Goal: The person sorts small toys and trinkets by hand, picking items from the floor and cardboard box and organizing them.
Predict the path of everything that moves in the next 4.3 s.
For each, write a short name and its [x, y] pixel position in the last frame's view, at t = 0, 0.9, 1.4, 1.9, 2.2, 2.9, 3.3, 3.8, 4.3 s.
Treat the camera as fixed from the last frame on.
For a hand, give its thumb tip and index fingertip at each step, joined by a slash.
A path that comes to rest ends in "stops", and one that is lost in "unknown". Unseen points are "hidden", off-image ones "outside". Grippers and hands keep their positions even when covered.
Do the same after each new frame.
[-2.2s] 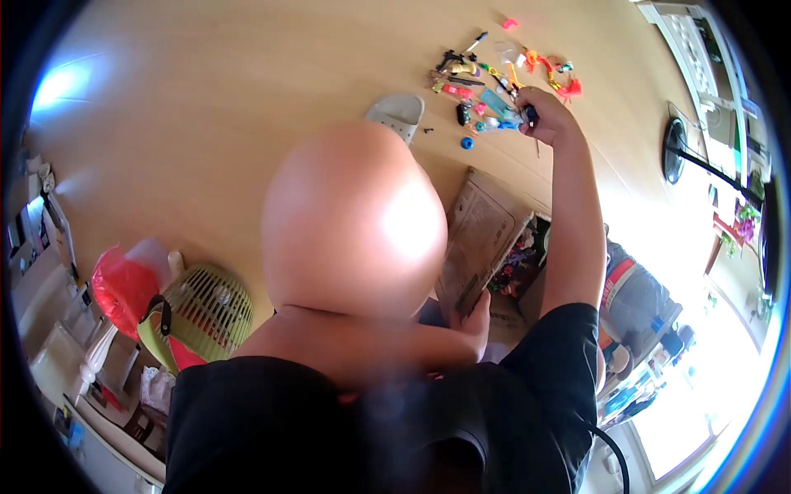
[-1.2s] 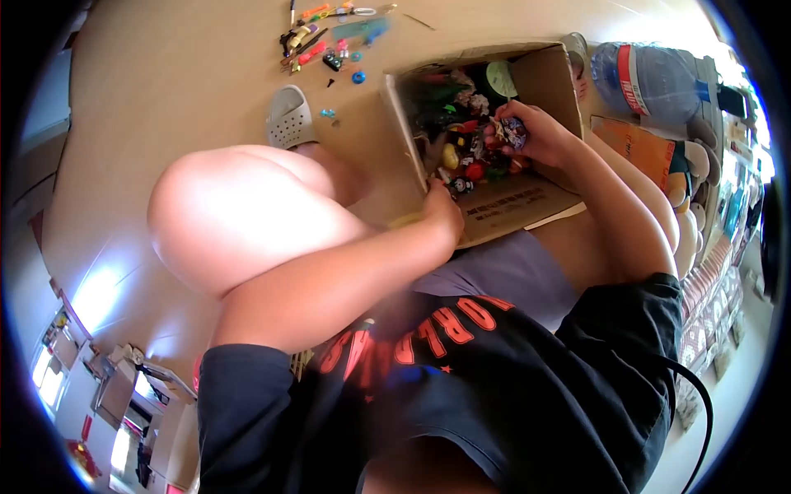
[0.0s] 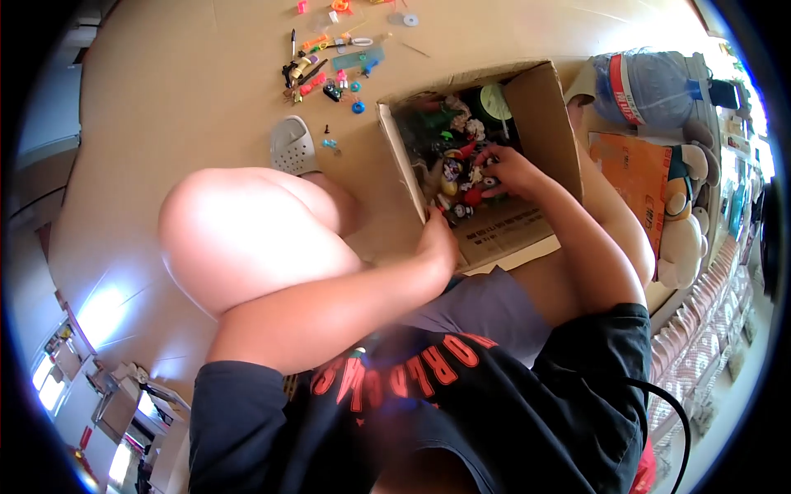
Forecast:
cardboard box of toys: [482, 163] [482, 159] [479, 166] [480, 167] [480, 165] [477, 151] [483, 146] [482, 162] [481, 161]
left hand: [431, 250]/[427, 241] [454, 265]/[461, 246] [448, 271]/[450, 261] [453, 270]/[456, 261] [448, 270]/[452, 264] [450, 290]/[447, 275] [456, 299]/[458, 286] [464, 308]/[465, 296] [469, 305]/[471, 293]
right hand: [484, 175]/[477, 166] [476, 176]/[469, 164] [454, 205]/[452, 204] [450, 195]/[450, 201] [451, 189]/[449, 190] [291, 87]/[282, 95] [329, 154]/[311, 127] [337, 147]/[336, 142] [347, 132]/[349, 126]

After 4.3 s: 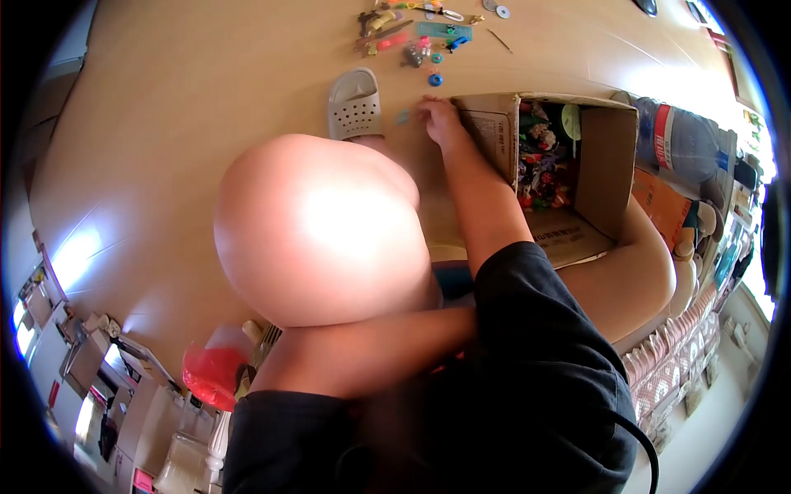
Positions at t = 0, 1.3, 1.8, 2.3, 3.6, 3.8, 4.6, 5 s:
cardboard box of toys: [552, 170] [553, 164] [557, 177] [554, 181] [558, 173] [554, 165] [565, 139] [545, 132]
tiny light-blue toy: [403, 119] [385, 111] [575, 185] hidden hidden hidden hidden hidden
left hand: [516, 300]/[517, 289] [521, 273]/[520, 261] [510, 266]/[515, 252] [512, 273]/[511, 266] [514, 271]/[517, 269] [518, 273]/[522, 270] [434, 179]/[433, 173] [368, 212]/[365, 208]
right hand: [417, 102]/[422, 96] [384, 119]/[388, 107] [586, 188]/[580, 188] [540, 217]/[535, 211] [558, 190]/[546, 173] [559, 174]/[545, 156] [497, 136]/[473, 140] [463, 263]/[450, 278]

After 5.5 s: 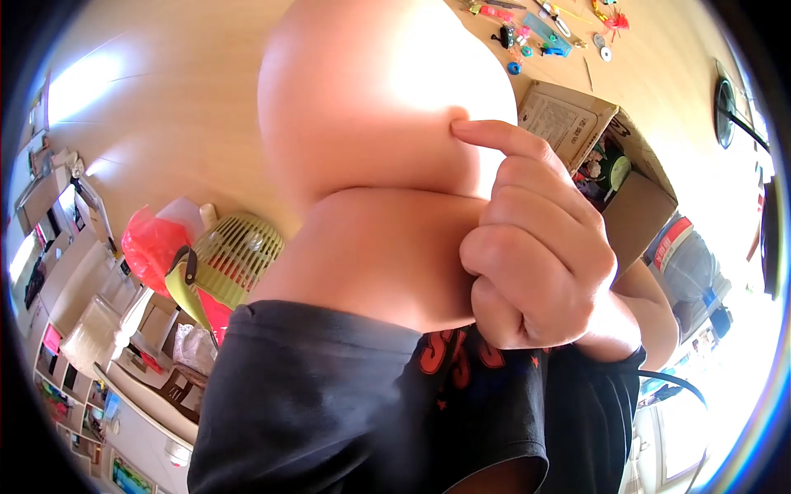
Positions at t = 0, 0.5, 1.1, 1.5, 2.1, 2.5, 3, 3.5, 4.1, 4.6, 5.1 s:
cardboard box of toys: [599, 167] [607, 153] [610, 126] [611, 124] [594, 188] [583, 210] stops
left hand: [395, 134]/[394, 129] [409, 132]/[409, 127] [425, 136]/[425, 131] [423, 138]/[422, 133] [430, 223]/[425, 218] [472, 284]/[476, 280] [463, 268]/[467, 265] [464, 296]/[467, 293] [467, 323]/[461, 317] [455, 356]/[447, 352] [456, 377]/[447, 375]
right hand: [489, 249]/[486, 247] [499, 245]/[484, 244] [523, 219]/[506, 253] [535, 197]/[530, 237] outside outside [439, 488]/outside [444, 467]/[427, 466] [405, 432]/[396, 469] [439, 490]/[415, 476] [463, 460]/[452, 434]

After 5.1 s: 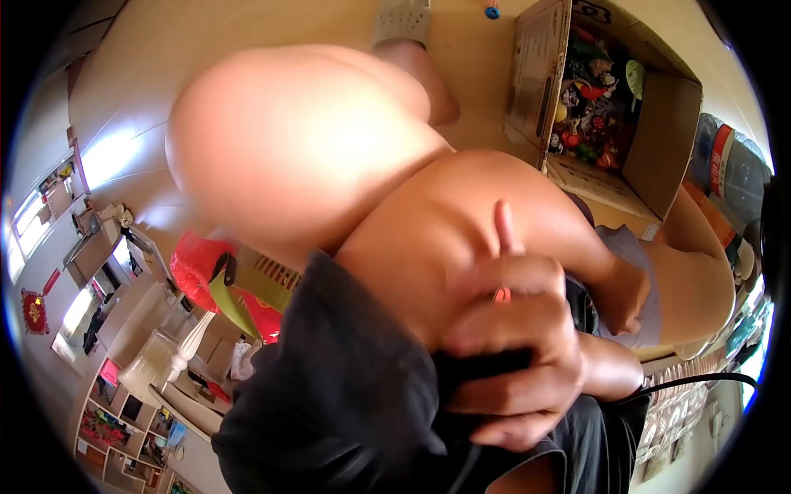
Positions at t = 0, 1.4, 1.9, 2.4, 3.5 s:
cardboard box of toys: [602, 109] [628, 92] [634, 70] [630, 71] [630, 90]
left hand: [471, 307]/[457, 306] [651, 103]/[644, 87] outside outside outside
right hand: [480, 438]/[469, 398] [587, 125]/[577, 115] [574, 100]/[570, 77] [568, 94]/[568, 83] [563, 90]/[567, 88]

